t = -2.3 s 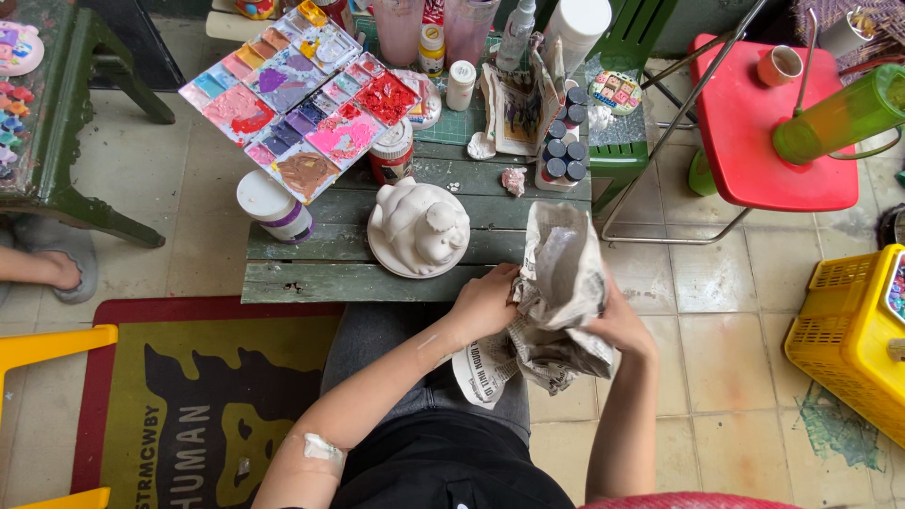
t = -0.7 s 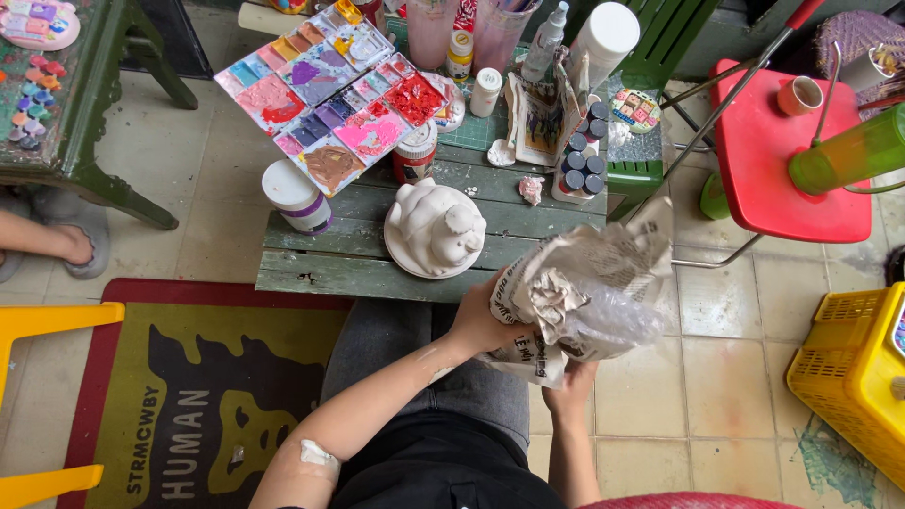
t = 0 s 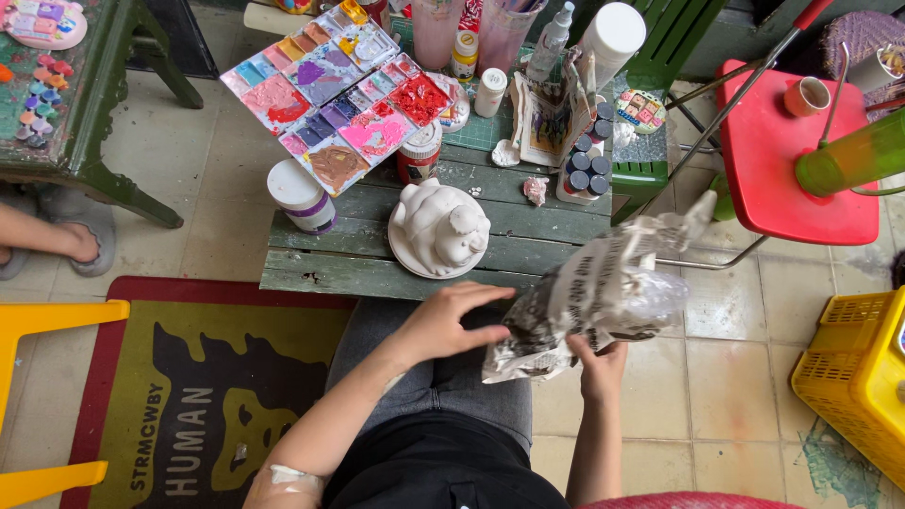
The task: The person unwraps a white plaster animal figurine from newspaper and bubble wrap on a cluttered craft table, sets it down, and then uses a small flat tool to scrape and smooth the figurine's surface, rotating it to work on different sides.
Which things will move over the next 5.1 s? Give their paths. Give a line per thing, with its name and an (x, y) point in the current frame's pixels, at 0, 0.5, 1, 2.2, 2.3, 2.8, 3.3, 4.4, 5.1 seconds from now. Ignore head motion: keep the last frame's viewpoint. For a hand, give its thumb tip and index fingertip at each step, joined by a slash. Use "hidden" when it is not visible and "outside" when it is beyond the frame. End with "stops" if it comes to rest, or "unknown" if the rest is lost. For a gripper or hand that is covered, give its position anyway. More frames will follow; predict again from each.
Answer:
white plaster animal figurine: (438, 228) (443, 227) (452, 240) (474, 226) (473, 226) (467, 226) (464, 227) (463, 224) (450, 220)
crumpled newspaper and bubble wrap: (594, 294) (594, 285) (592, 284) (585, 291) (584, 291) (587, 289) (599, 276) (694, 268) (683, 169)
left hand: (501, 342)/(507, 292) (450, 273)/(394, 199) (446, 271)/(405, 225) (467, 256)/(445, 178) (464, 258)/(443, 179) (458, 267)/(427, 184) (530, 358)/(521, 273) (469, 275)/(438, 201) (565, 262)/(559, 163)
right hand: (570, 333)/(587, 315) (593, 311)/(604, 301) (592, 307)/(598, 292) (583, 314)/(587, 301) (582, 314)/(587, 301) (583, 315)/(592, 302) (575, 317)/(596, 303) (658, 310)/(697, 308) (634, 239)/(682, 221)

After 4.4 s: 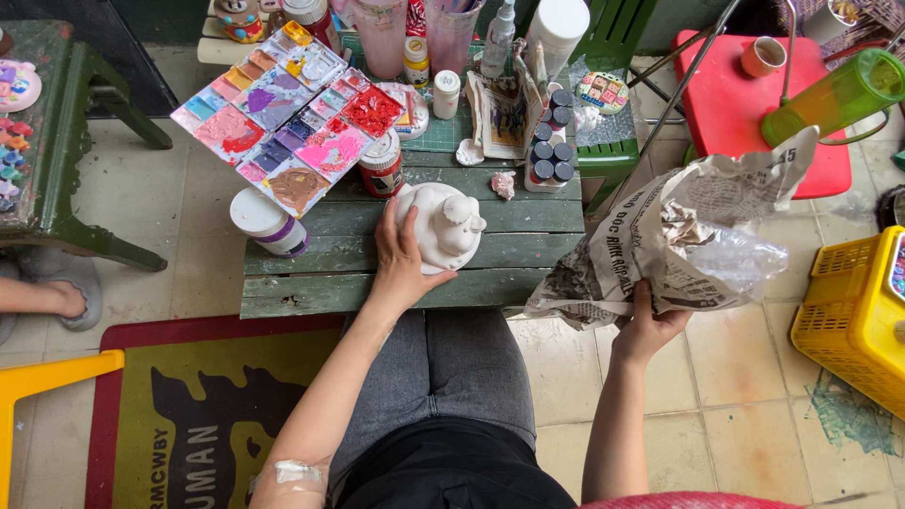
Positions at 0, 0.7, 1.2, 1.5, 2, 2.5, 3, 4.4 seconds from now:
white plaster animal figurine: (438, 226) (420, 224) (420, 224) (426, 228) (422, 230) (422, 230) (440, 232) (437, 226)
crumpled newspaper and bubble wrap: (672, 238) (657, 116) outside outside outside (592, 28) (729, 88) outside
left hand: (453, 275)/(410, 206) (539, 250)/(518, 154) (548, 46)/outside (542, 45)/outside (512, 73)/(426, 32) (555, 171)/(504, 116) (461, 225)/(454, 186) (463, 263)/(449, 219)
right hand: (643, 284)/(680, 277) (607, 217)/(652, 194) (470, 226)/(464, 188) (471, 233)/(432, 212) (528, 204)/(499, 195) (540, 216)/(601, 151) (676, 214)/(711, 200) outside

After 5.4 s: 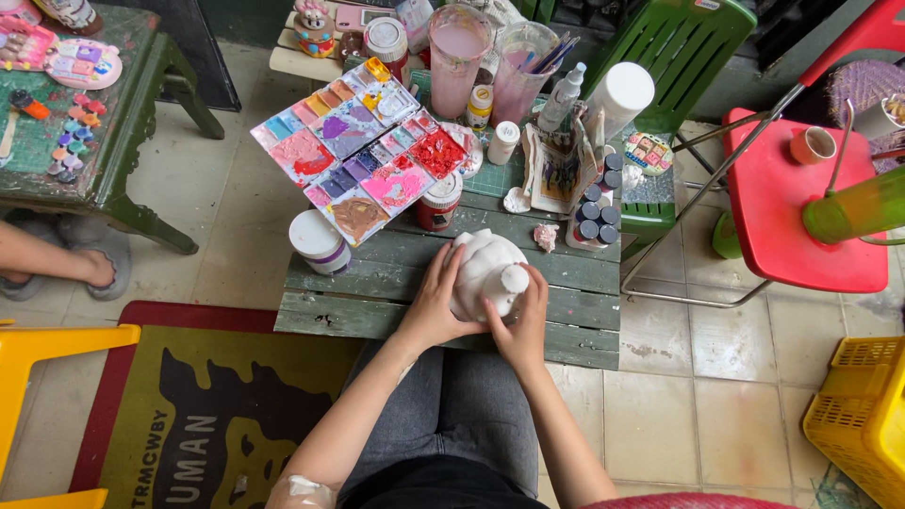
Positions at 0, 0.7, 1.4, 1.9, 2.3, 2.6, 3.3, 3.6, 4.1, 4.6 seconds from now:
white plaster animal figurine: (488, 279) (482, 279) (482, 279) (482, 279) (482, 279) (482, 279) (501, 286) (503, 285) stops
folding white paint palette: (358, 150) (358, 150) (373, 184) (329, 339) (377, 338) (388, 320) (382, 292) (373, 289) (379, 295) (379, 295)
gray sandpaper piece: hidden hidden hidden (403, 146) (403, 146) (403, 146) (403, 146) (403, 146) (402, 137) (561, 354)
left hand: (490, 327)/(460, 243) (429, 284)/(425, 256) (313, 275)/(351, 264) (237, 346)/(279, 340) (334, 321)/(349, 309) (368, 301)/(355, 274) (408, 324)/(397, 282) (410, 278)/(395, 249) (399, 172)/(385, 160) (497, 354)/(504, 339)
right hand: (486, 301)/(518, 264) (526, 290)/(522, 266) (475, 96)/(454, 99) (429, 329)/(405, 310) (403, 419)/(385, 410) (465, 326)/(486, 295) (505, 297)/(527, 274) (506, 303)/(533, 276) (562, 334)/(575, 308) (573, 405)/(602, 329)

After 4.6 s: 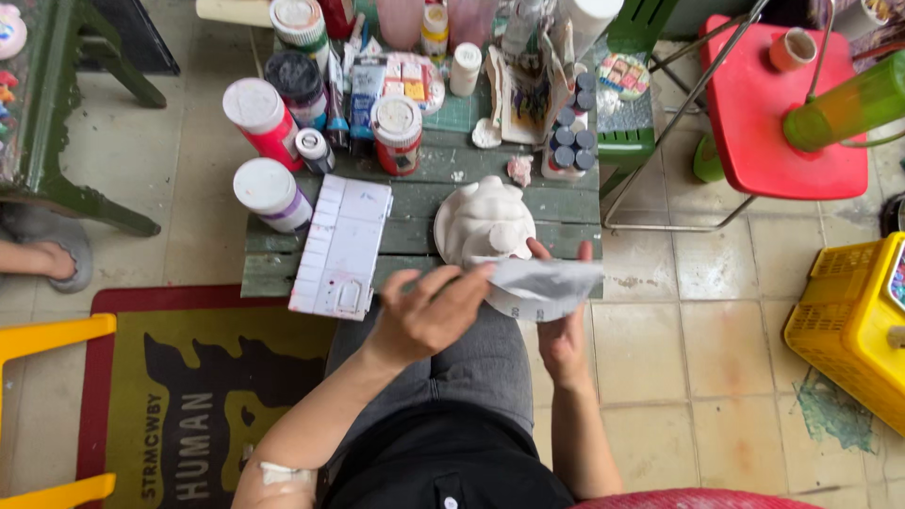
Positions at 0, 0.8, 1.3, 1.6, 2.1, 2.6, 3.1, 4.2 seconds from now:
white plaster animal figurine: (484, 226) (494, 230) (463, 249) (457, 246) (452, 232) stops
gray sandpaper piece: (542, 287) (542, 269) (550, 244) (515, 208) (486, 269) (485, 236) (506, 195) (471, 250)
left hand: (478, 296)/(483, 280) (506, 266)/(476, 200) (424, 257)/(444, 216) (418, 250)/(441, 212) (416, 237)/(441, 212) (413, 244)/(430, 209) stops
right hand: (558, 337)/(584, 259) (536, 267)/(532, 251) (540, 255)/(557, 231) (517, 228)/(523, 192) (472, 276)/(455, 254) (484, 254)/(468, 232) (504, 204)/(510, 184) (479, 244)/(463, 227)

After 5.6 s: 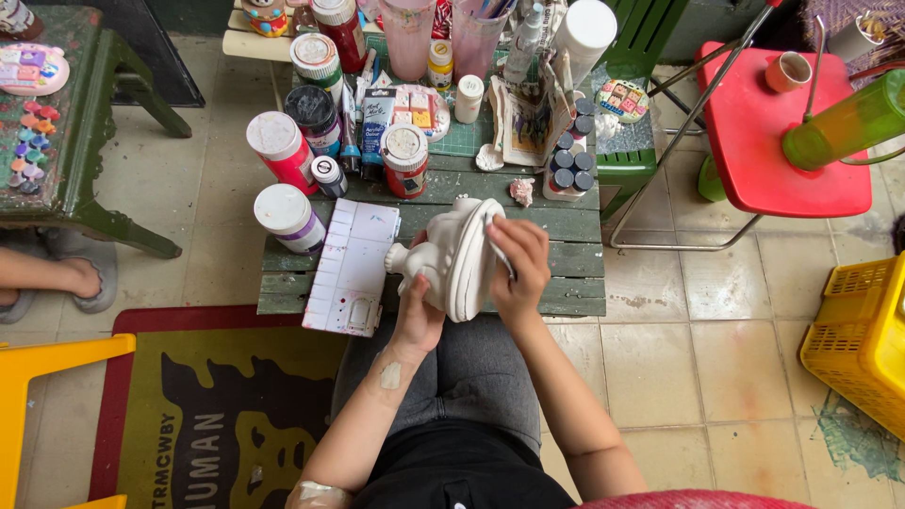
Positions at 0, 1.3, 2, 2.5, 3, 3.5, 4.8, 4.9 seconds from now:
white plaster animal figurine: (451, 259) (452, 252) (456, 255) (455, 238) (427, 208) (467, 264) (468, 251) (465, 251)
gray sandpaper piece: (498, 247) (492, 291) (511, 257) (545, 219) (558, 255) (533, 240) (532, 266) (528, 255)
left hand: (419, 277)/(426, 231) (427, 260)/(428, 230) (430, 258)/(436, 237) (454, 258)/(428, 213) (452, 263)/(389, 203) (439, 287)/(446, 231) (460, 273)/(439, 225) (459, 263)/(443, 226)
right hand: (501, 254)/(490, 230) (478, 299)/(470, 293) (483, 265)/(478, 255) (539, 219)/(544, 196) (563, 248)/(573, 227) (530, 241)/(529, 222) (534, 270)/(532, 250) (529, 261)/(526, 236)

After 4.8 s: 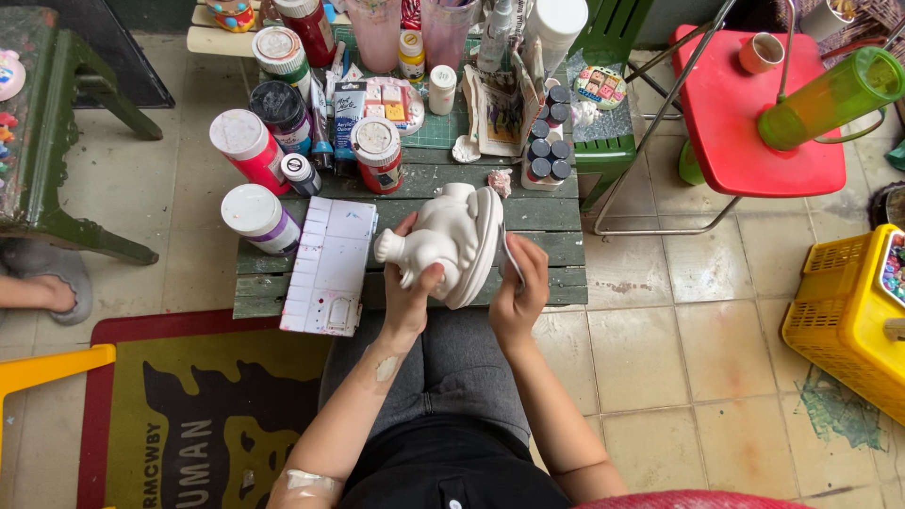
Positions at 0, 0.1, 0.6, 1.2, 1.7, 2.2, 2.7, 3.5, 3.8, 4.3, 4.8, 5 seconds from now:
white plaster animal figurine: (445, 245) (443, 245) (458, 278) (449, 286) (435, 275) (440, 283) (425, 261) (407, 242) (421, 251) (417, 260) (404, 243) (425, 254)
gray sandpaper piece: (511, 257) (506, 246) (515, 252) (508, 265) (488, 292) (489, 273) (485, 303) (482, 262) (496, 265) (492, 262) (513, 232) (470, 224)
left hand: (437, 268)/(416, 220) (436, 257)/(420, 220) (468, 335)/(467, 233) (465, 327)/(440, 238) (442, 301)/(445, 264) (442, 296)/(437, 253) (410, 252)/(425, 235) (434, 256)/(393, 225) (465, 258)/(385, 222) (452, 269)/(381, 234) (400, 252)/(392, 232) (419, 250)/(416, 234)
right hand: (512, 261)/(509, 241) (508, 252)/(504, 227) (500, 257)/(499, 227) (507, 267)/(491, 248) (485, 281)/(480, 270) (488, 266)/(480, 259) (476, 301)/(468, 297) (486, 272)/(480, 240) (497, 276)/(492, 240) (499, 276)/(493, 242) (515, 237)/(521, 207) (489, 237)/(474, 222)

